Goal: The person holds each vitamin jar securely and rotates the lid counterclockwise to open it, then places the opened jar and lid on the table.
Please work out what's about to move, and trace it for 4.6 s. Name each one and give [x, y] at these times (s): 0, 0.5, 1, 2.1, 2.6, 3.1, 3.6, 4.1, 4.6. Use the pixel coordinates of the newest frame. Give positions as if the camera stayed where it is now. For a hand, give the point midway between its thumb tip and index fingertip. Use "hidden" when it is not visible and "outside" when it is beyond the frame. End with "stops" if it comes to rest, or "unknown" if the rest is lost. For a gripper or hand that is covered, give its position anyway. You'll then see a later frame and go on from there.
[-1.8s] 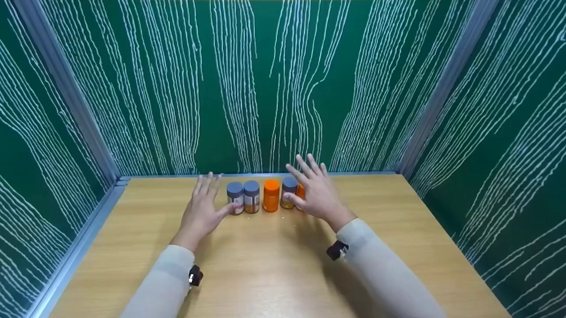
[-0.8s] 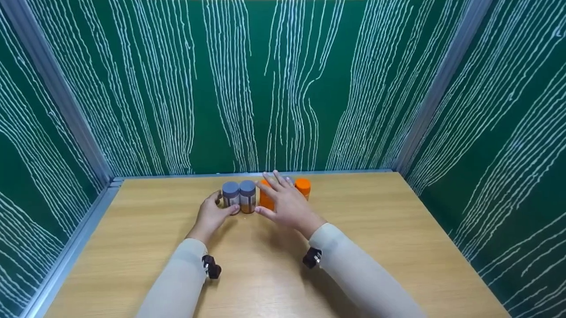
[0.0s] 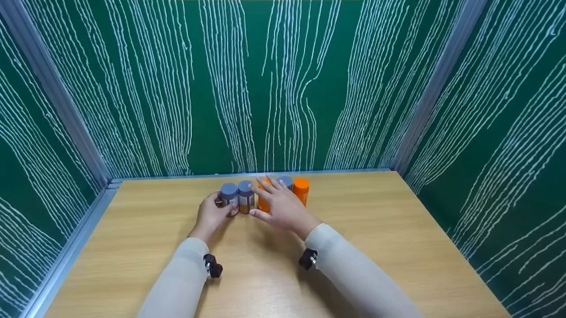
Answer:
gray vitamin jar with white and orange label: [231, 202] [225, 197] [241, 195] [256, 202] [259, 204] stops
gray jar lid with orange and white inside: [229, 190] [231, 185] [251, 186] [269, 198] [271, 199] [271, 201] stops
left hand: [242, 198] [239, 192] [257, 191] [274, 201] [277, 203] [278, 205] stops
right hand: [261, 197] [255, 196] [265, 184] [279, 191] stops

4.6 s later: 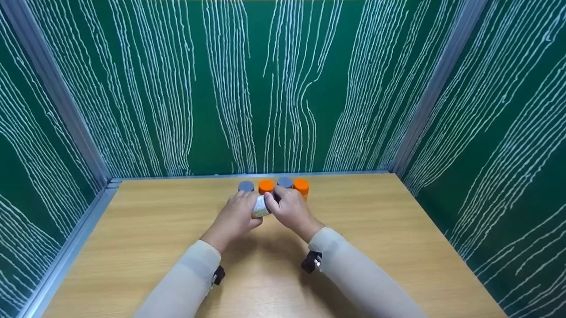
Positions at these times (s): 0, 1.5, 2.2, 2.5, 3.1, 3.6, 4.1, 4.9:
gray jar lid with orange and white inside: [269, 203] [267, 201] [263, 200] stops
right hand: [280, 195] [275, 190] [273, 195] stops

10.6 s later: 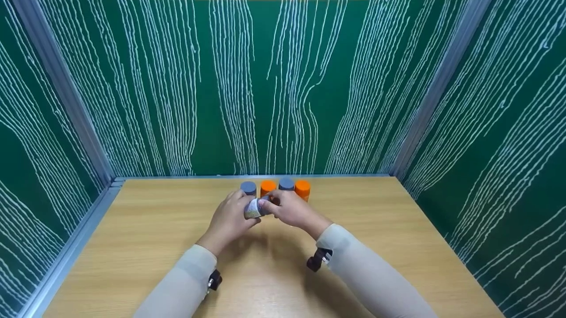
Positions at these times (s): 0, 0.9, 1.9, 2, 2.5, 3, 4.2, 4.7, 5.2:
gray vitamin jar with white and orange label: [251, 208] [251, 209] [251, 208] [251, 208] [246, 206] [222, 198] [179, 214] [178, 217] [177, 218]
gray jar lid with orange and white inside: [264, 205] [264, 205] [269, 204] [271, 203] [285, 195] [315, 188] [346, 212] stops
left hand: [270, 209] [271, 209] [269, 209] [268, 208] [262, 206] [239, 198] [194, 209] [192, 213] [189, 209]
right hand: [272, 201] [274, 205] [277, 206] [278, 204] [291, 194] [323, 186] [356, 213] stops

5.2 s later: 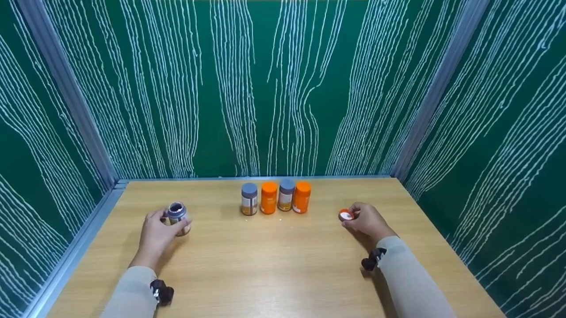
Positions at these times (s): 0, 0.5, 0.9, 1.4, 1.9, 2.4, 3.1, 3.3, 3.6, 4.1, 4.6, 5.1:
gray vitamin jar with white and orange label: [249, 204] [249, 204] [249, 204] [249, 204] [251, 201] [250, 201] [247, 202] [247, 202] [247, 200] [255, 207] [260, 209] [261, 209]
gray jar lid: [249, 189] [249, 189] [249, 189] [249, 189] [249, 189] [250, 190] [251, 193] [254, 192] [256, 192] [266, 203] stops
left hand: [190, 211] [197, 190] [235, 196] [256, 197] [256, 196] [262, 197] [261, 199] [261, 200] [262, 201] [270, 207] [276, 210] [274, 209]
right hand: [356, 218] [351, 202] [336, 187] [298, 188] [274, 193] [267, 199] [267, 196] [267, 194] [268, 188] [270, 191] [275, 193] [276, 195]

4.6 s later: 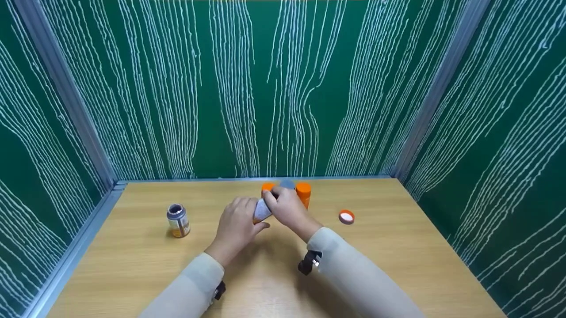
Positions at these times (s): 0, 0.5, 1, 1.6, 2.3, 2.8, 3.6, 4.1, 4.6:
right hand: [275, 194] [276, 196] [278, 199] [276, 199] [276, 199] [274, 203] stops

